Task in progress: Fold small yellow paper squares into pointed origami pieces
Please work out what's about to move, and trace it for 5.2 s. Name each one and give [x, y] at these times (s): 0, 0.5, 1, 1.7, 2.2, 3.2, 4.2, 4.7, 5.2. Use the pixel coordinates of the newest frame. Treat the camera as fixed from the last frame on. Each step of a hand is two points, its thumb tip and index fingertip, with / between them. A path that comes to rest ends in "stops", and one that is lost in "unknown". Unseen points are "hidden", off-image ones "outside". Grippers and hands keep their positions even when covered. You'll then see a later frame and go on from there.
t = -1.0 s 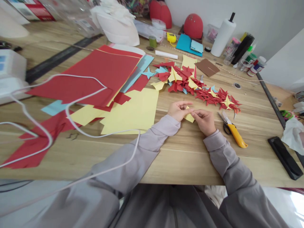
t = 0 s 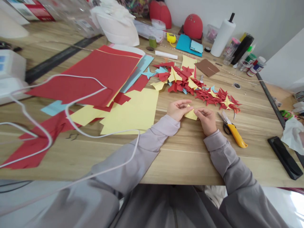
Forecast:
small yellow origami paper: [191, 115] [195, 114] [195, 116] [197, 111] [194, 110] [194, 114] [196, 110] [197, 111] [193, 105]
left hand: [195, 108]/[192, 102] [196, 110]/[194, 104] [197, 112]/[195, 106] [196, 109]/[192, 103] [196, 111]/[193, 104] [195, 112]/[194, 108] [192, 105]/[191, 101] [194, 107]/[192, 103] [194, 107]/[189, 101]
right hand: [194, 111]/[194, 112] [197, 108]/[198, 109] [198, 108]/[198, 115] [195, 110]/[197, 109] [195, 112]/[196, 110] [195, 111]/[195, 112] [200, 107]/[200, 108] [200, 108]/[200, 108] [196, 110]/[197, 108]

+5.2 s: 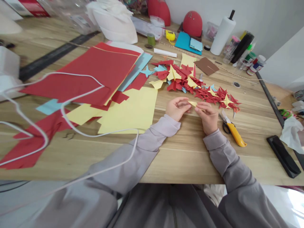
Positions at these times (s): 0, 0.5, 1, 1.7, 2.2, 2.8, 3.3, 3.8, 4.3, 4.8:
small yellow origami paper: [193, 104] [192, 106] [194, 112] [191, 114] [191, 110] [192, 112] [191, 111] [191, 107] [195, 106] [194, 109]
left hand: [194, 106]/[189, 100] [193, 106]/[188, 99] [195, 108]/[190, 101] [192, 104]/[190, 101] [189, 100]/[187, 99] [193, 106]/[189, 101] [191, 103]/[190, 101] [190, 99]/[191, 103] [196, 112]/[194, 105] [195, 107]/[194, 103]
right hand: [196, 109]/[197, 107] [191, 113]/[192, 110] [191, 111]/[193, 113] [189, 113]/[193, 115] [194, 110]/[193, 106] [195, 108]/[191, 113] [194, 108]/[192, 114] [196, 108]/[193, 107] [197, 108]/[199, 102] [196, 109]/[197, 104]

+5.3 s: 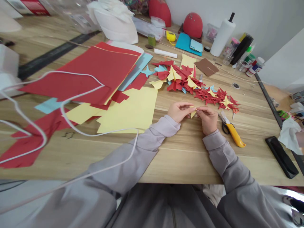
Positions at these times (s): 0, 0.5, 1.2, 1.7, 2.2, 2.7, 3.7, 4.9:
small yellow origami paper: [193, 113] [192, 110] [193, 113] [195, 116] [196, 112] [192, 106] [195, 109] [194, 111]
left hand: [197, 108]/[195, 106] [195, 111]/[192, 107] [195, 109]/[191, 105] [194, 112]/[193, 107] [196, 115]/[196, 106] [194, 109]/[191, 103] [195, 105]/[194, 103] [195, 109]/[193, 106]

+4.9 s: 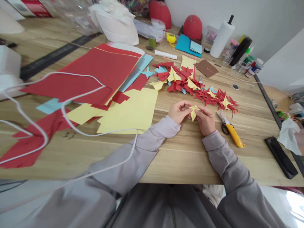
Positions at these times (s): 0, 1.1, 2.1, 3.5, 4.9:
right hand: [195, 111]/[196, 106] [195, 110]/[194, 108] [197, 110]/[198, 113] stops

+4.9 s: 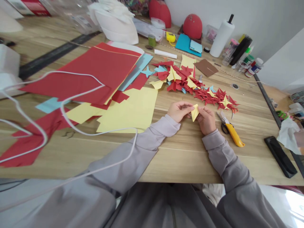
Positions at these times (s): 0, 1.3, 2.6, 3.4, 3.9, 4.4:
left hand: [196, 108]/[193, 106] [197, 112]/[192, 110] [190, 105]/[186, 107] [193, 108]/[192, 107] [193, 113]/[192, 107] [193, 111]/[191, 106]
right hand: [198, 107]/[198, 112] [198, 108]/[198, 110] [198, 108]/[199, 108] [198, 108]/[195, 107] stops

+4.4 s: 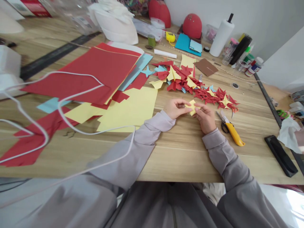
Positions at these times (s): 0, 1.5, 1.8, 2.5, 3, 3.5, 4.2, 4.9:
small yellow origami paper: [191, 108] [190, 109] [190, 110] [189, 114] [191, 114] [189, 116] [188, 117] [193, 112]
left hand: [193, 110]/[191, 106] [189, 110]/[189, 104] [189, 110]/[188, 106] [186, 110]/[191, 108] [191, 108]/[189, 109] [192, 108]/[193, 106] [193, 108]/[194, 108] [190, 105]/[191, 107]
right hand: [195, 109]/[195, 105] [192, 111]/[192, 108] [193, 110]/[192, 108] [193, 112]/[191, 109] [193, 110]/[193, 112] [189, 113]/[190, 113] [188, 113]/[189, 116] [195, 109]/[194, 109]

